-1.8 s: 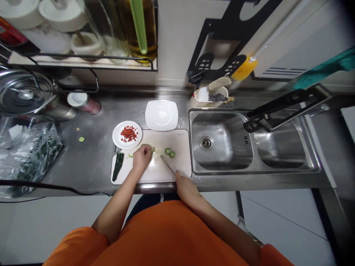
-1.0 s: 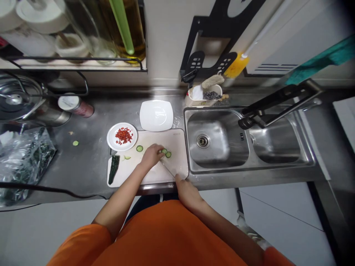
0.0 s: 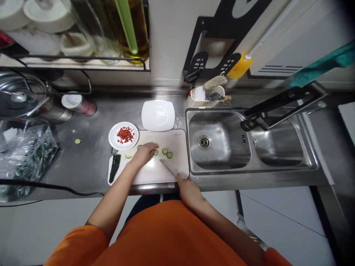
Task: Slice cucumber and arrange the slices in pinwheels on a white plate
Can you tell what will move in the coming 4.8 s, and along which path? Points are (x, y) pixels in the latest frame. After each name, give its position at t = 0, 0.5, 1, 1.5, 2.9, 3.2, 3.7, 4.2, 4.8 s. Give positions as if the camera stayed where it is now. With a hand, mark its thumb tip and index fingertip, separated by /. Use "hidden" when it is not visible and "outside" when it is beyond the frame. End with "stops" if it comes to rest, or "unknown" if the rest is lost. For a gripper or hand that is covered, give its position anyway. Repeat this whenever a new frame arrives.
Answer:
kitchen knife with black handle: (169, 168) (168, 166) (163, 162) (162, 162) (166, 166) (166, 165) (169, 168) (168, 168) (168, 165)
thin cucumber slice: (156, 152) (156, 152) (155, 152) (155, 152) (141, 147) stops
thin cucumber slice: (165, 151) (165, 151) (165, 151) (165, 151) (165, 151) (165, 151) (165, 152) (157, 152) (157, 152)
left hand: (154, 150)/(158, 149) (154, 155)/(154, 151) (153, 155)/(154, 151) (153, 155)/(154, 151) (139, 149)/(138, 148) (147, 149)/(148, 147) (163, 152)/(165, 151) (155, 154)/(156, 150) (155, 154)/(155, 151)
right hand: (186, 187)/(178, 177) (184, 185)/(176, 177) (175, 178)/(169, 172) (174, 176)/(169, 171) (181, 184)/(174, 174) (181, 185)/(174, 175) (185, 187)/(177, 180) (185, 186)/(177, 179) (181, 181)/(175, 175)

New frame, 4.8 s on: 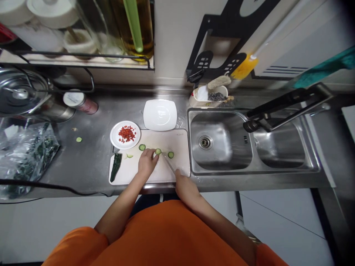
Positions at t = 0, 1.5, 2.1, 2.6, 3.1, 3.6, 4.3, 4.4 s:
kitchen knife with black handle: (169, 165) (165, 161) (164, 160) (163, 160) (167, 165) stops
thin cucumber slice: (158, 151) (157, 151) (157, 151) (157, 151) (157, 151) (158, 151) (151, 148) (145, 146)
left hand: (157, 154)/(156, 151) (156, 154)/(156, 149) (155, 153)/(156, 149) (155, 154)/(156, 149) (155, 153)/(156, 149) (156, 152)/(156, 150) (151, 149)/(151, 148) (144, 148)/(145, 147)
right hand: (183, 182)/(177, 175) (176, 176)/(171, 172) (175, 176)/(171, 171) (174, 177)/(169, 170) (181, 183)/(175, 176) (183, 184)/(176, 176) (185, 186)/(178, 175) (185, 186)/(178, 176)

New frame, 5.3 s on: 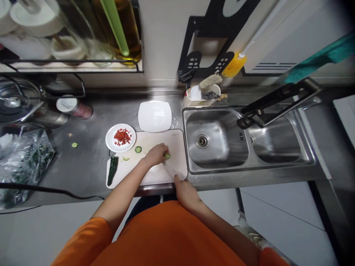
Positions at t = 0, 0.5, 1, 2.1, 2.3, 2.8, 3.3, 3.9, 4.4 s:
kitchen knife with black handle: (169, 169) (167, 167) (169, 168) (165, 163) (163, 162) (160, 161) (160, 161) (161, 164) (164, 165)
thin cucumber slice: (167, 156) (160, 150) (164, 151) stops
left hand: (166, 156)/(168, 155) (159, 150)/(159, 150) (161, 150)/(163, 151) (151, 155)/(150, 150) (151, 155)/(151, 150) (151, 155)/(151, 150) (151, 155)/(151, 150) (151, 155)/(151, 149) (147, 152)/(147, 153)
right hand: (183, 186)/(176, 181) (183, 187)/(176, 180) (186, 186)/(179, 180) (177, 176)/(171, 171) (175, 176)/(169, 171) (172, 176)/(167, 172) (171, 176)/(166, 172) (175, 181)/(169, 175) (179, 183)/(172, 175)

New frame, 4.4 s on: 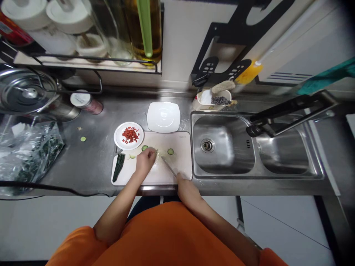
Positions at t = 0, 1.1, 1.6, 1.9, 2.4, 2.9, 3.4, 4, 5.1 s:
kitchen knife with black handle: (170, 167) (180, 170) (180, 169) (178, 167) (168, 162) (166, 161) (167, 164) (171, 167) (188, 156)
thin cucumber slice: (170, 151) (171, 152) (161, 153) (160, 153) (159, 153) (159, 153) (160, 153) (160, 154) (145, 146)
thin cucumber slice: (156, 151) (145, 148) (145, 148) (145, 148) (145, 148) (145, 148) (145, 148) (145, 148) hidden
left hand: (153, 152)/(154, 153) (169, 153)/(171, 152) (158, 152)/(159, 153) (157, 154)/(157, 152) (158, 157)/(158, 152) (158, 156)/(158, 152) (157, 156)/(158, 151) (158, 153)/(160, 154) (148, 150)/(150, 146)
right hand: (185, 186)/(177, 177) (189, 191)/(181, 183) (191, 189)/(183, 181) (189, 186)/(183, 179) (179, 177)/(174, 173) (178, 177)/(173, 174) (179, 179)/(173, 174) (184, 186)/(178, 178) (189, 180)/(187, 165)

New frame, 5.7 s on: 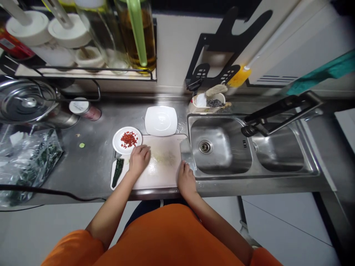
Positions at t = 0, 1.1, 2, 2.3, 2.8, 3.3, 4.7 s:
kitchen knife with black handle: (186, 153) (186, 178) stops
white squarish plate: (161, 121) (162, 120) (165, 150) stops
left hand: (148, 151)/(150, 147) (149, 126)/(147, 125) (149, 160)/(149, 156) (150, 161)/(149, 156) (139, 153)/(138, 153) (140, 154)/(141, 150) (139, 153)/(139, 153)
right hand: (184, 174)/(182, 161) (178, 129)/(176, 126) (184, 161)/(181, 157) (184, 162)/(180, 156) (182, 163)/(180, 156) (174, 164)/(171, 158) (162, 162)/(158, 160)

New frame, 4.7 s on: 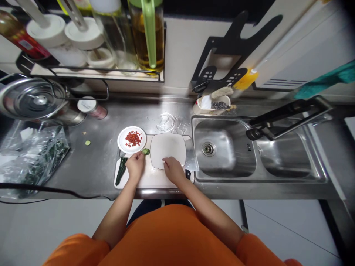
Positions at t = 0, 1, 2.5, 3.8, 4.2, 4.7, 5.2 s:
thin cucumber slice: (145, 151) (165, 153) (169, 142) (167, 139) stops
left hand: (143, 153)/(143, 153) (164, 154)/(164, 153) (166, 147)/(170, 141) (159, 143)/(162, 137) (143, 154)/(142, 152) (145, 153)/(144, 151) (146, 152)/(144, 150)
right hand: (166, 163)/(162, 160) (168, 153)/(168, 152) (172, 151)/(169, 146) (170, 150)/(169, 144) (171, 159)/(169, 154) (170, 163)/(168, 158) (169, 161)/(166, 158)

